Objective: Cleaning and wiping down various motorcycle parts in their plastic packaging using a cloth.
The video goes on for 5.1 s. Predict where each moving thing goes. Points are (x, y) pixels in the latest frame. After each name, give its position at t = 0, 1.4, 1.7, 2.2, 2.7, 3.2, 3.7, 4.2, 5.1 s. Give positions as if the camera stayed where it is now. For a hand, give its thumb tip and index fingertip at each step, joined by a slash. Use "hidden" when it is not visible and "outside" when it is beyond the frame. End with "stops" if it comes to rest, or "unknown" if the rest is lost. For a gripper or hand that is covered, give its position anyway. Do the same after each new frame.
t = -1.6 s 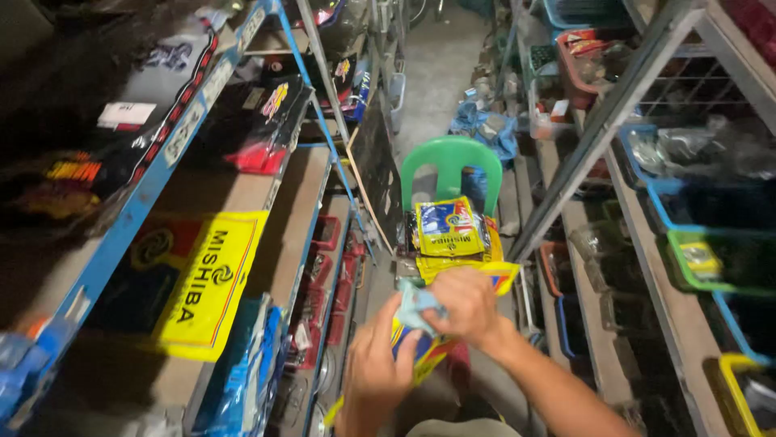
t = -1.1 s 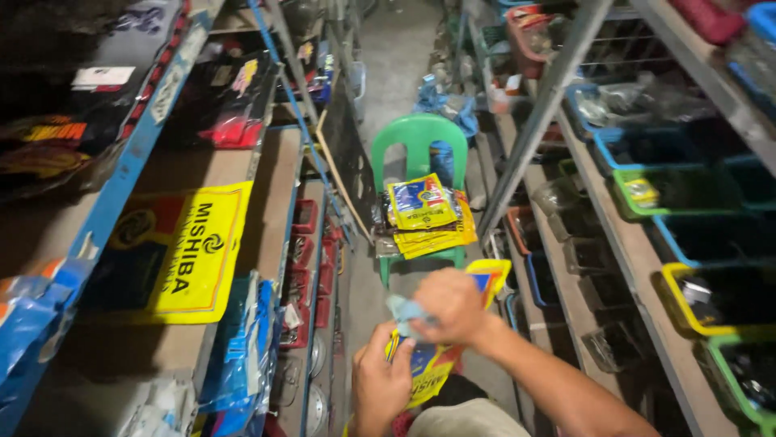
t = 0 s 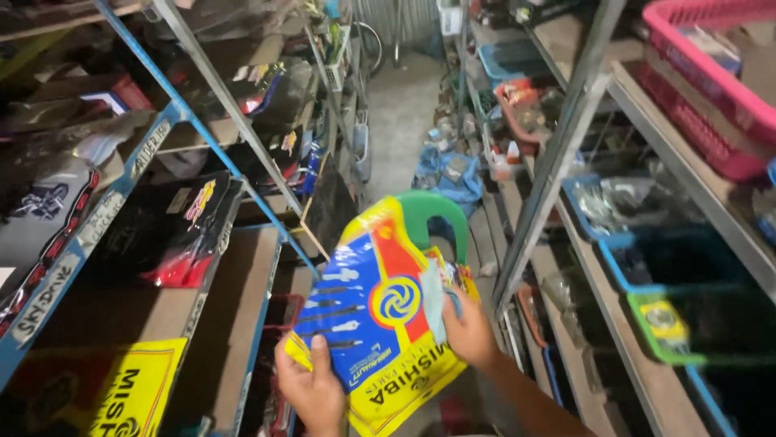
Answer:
yellow Mishiba cable package: (376, 316) outside outside (404, 380) (407, 261) (359, 276) (329, 350) (330, 395) (367, 278)
light blue cloth: (434, 297) (463, 415) outside (478, 362) (413, 245) (409, 271) (399, 366) (413, 426) (420, 270)
left hand: (319, 342)/(306, 332) outside outside outside/(377, 408) (379, 287)/(394, 265) (353, 313)/(366, 287) (343, 419)/(343, 397) outside/(334, 435) (355, 329)/(365, 318)
right hand: (446, 306)/(443, 293) (474, 416)/(467, 425) outside (488, 363)/(478, 376) (422, 271)/(415, 239) (417, 307)/(409, 280) (396, 416)/(399, 407) outside/(420, 419) (414, 297)/(419, 266)

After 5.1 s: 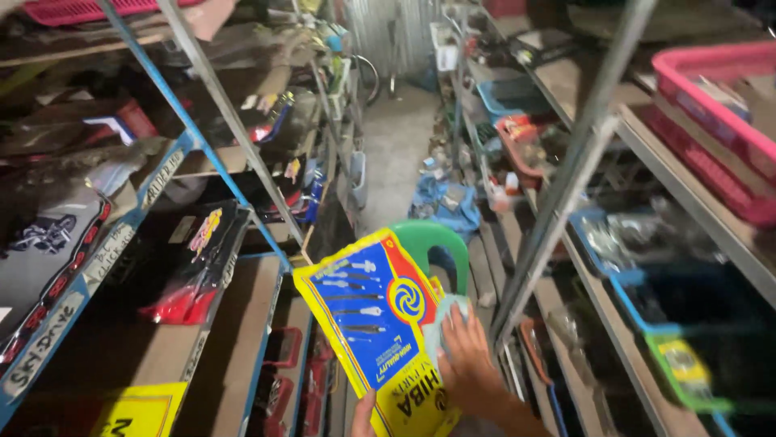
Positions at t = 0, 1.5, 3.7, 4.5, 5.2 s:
yellow Mishiba cable package: (378, 325) outside (383, 400) outside (436, 339)
light blue cloth: (444, 325) outside outside outside (391, 338)
left hand: (366, 384)/(377, 370) outside outside outside (401, 371)/(421, 352)
right hand: (439, 356)/(443, 321) outside outside outside (409, 388)/(400, 338)

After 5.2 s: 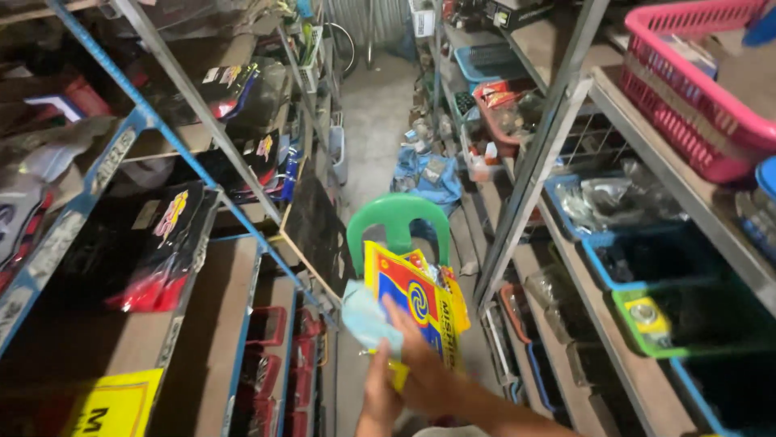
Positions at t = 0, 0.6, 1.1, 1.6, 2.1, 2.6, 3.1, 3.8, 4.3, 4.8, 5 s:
yellow Mishiba cable package: (415, 316) (395, 317) (392, 424) outside (412, 408) (409, 302) (375, 298) (385, 389) outside (379, 396) (358, 317)
light blue cloth: (367, 318) (360, 319) (331, 421) outside (461, 357) (485, 273) (446, 232) (378, 362) (369, 433) (377, 321) (369, 332)
left hand: (381, 348)/(401, 328) (329, 350)/(372, 320) outside/(341, 421) outside outside (364, 374)/(360, 332) (360, 367)/(360, 343) outside outside (364, 425)/(375, 378) (343, 346)/(337, 305)
right hand: (386, 364)/(375, 318) (371, 361)/(362, 316) outside/(329, 418) outside (439, 382)/(428, 373) (471, 276)/(449, 278) (447, 254)/(452, 245) (377, 411)/(373, 372) outside/(368, 424) (381, 382)/(381, 356) (374, 376)/(367, 323)

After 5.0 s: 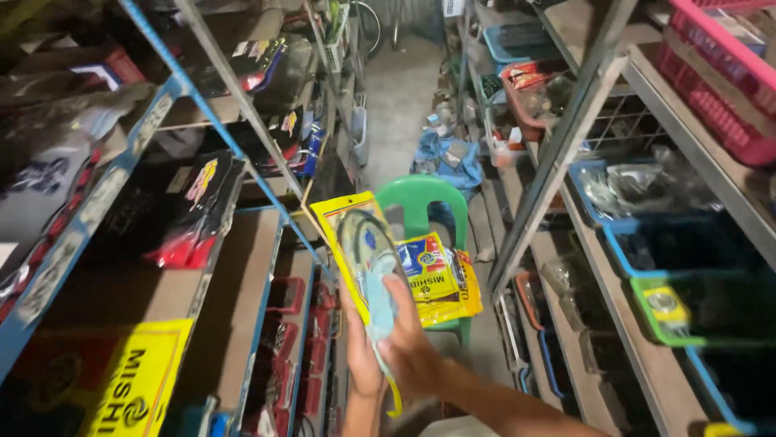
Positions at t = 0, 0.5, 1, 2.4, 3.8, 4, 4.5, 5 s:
yellow Mishiba cable package: (370, 285) (381, 243) (398, 256) (385, 382) (323, 328) (338, 371) (322, 417) (362, 391)
light blue cloth: (380, 301) (371, 256) (385, 270) (341, 354) (330, 296) (332, 279) outside (311, 320)
left hand: (353, 313)/(350, 272) (341, 274)/(363, 247) (386, 288)/(386, 254) (333, 396)/(364, 356) (326, 355)/(320, 301) (372, 434)/(343, 366) outside outside/(343, 387)
right hand: (383, 344)/(379, 292) (385, 300)/(370, 272) (404, 324)/(393, 306) (364, 427)/(340, 389) (336, 352)/(323, 325) (343, 328)/(340, 303) outside (326, 360)/(312, 326)

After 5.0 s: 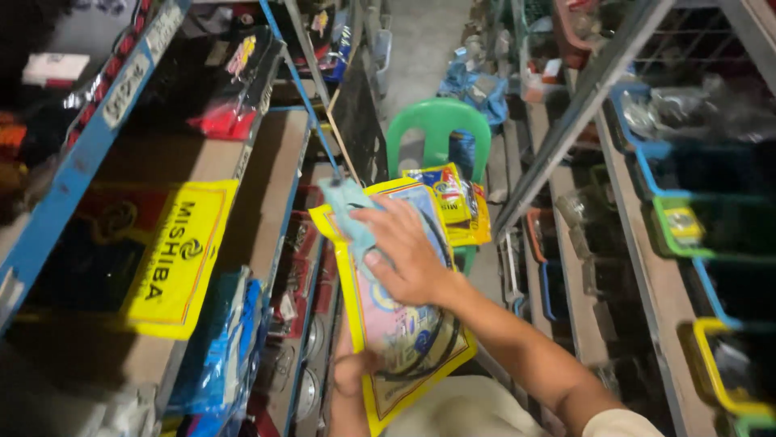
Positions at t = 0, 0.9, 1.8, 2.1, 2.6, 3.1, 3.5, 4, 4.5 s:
yellow Mishiba cable package: (394, 297) (384, 183) (384, 268) (394, 278) (440, 207) (382, 179) (379, 145) (408, 206) (435, 280)
light blue cloth: (352, 218) (430, 131) (410, 297) (423, 322) (537, 277) (535, 169) (385, 181) (393, 223) (344, 307)
left hand: (374, 378)/(374, 293) (372, 226)/(379, 236) (342, 280)/(370, 257) (347, 276)/(373, 255) (405, 304)/(404, 275) (384, 245)/(383, 220) (367, 221)/(392, 205) (409, 293)/(413, 295) (401, 355)/(407, 344)
right hand: (367, 259)/(352, 226) (430, 156)/(423, 133) (427, 369)/(416, 310) (436, 365)/(423, 331) (507, 265)/(505, 244) (541, 182)/(525, 183) (399, 258)/(381, 206) (411, 267)/(385, 232) (387, 346)/(356, 329)

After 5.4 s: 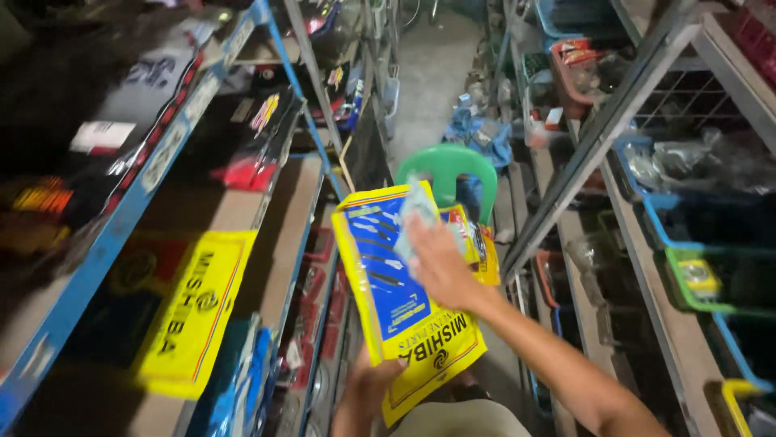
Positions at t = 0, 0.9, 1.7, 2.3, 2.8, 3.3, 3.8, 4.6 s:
yellow Mishiba cable package: (406, 297) (381, 215) (401, 308) (445, 316) (480, 255) (441, 246) (364, 283) (373, 276)
light blue cloth: (415, 218) (430, 186) (458, 317) (468, 329) (483, 290) (427, 325) (355, 312) (365, 315)
left hand: (396, 365)/(407, 340) (383, 267)/(382, 252) (355, 365)/(324, 329) (451, 424)/(449, 348) (463, 331)/(463, 290) (410, 330)/(413, 308) (317, 321)/(353, 298) (326, 330)/(353, 307)
right hand: (414, 264)/(410, 222) (432, 196)/(436, 172) (462, 299)/(452, 293) (487, 320)/(465, 316) (484, 355)/(477, 309) (437, 374)/(417, 329) (349, 361)/(347, 311) (357, 365)/(352, 327)

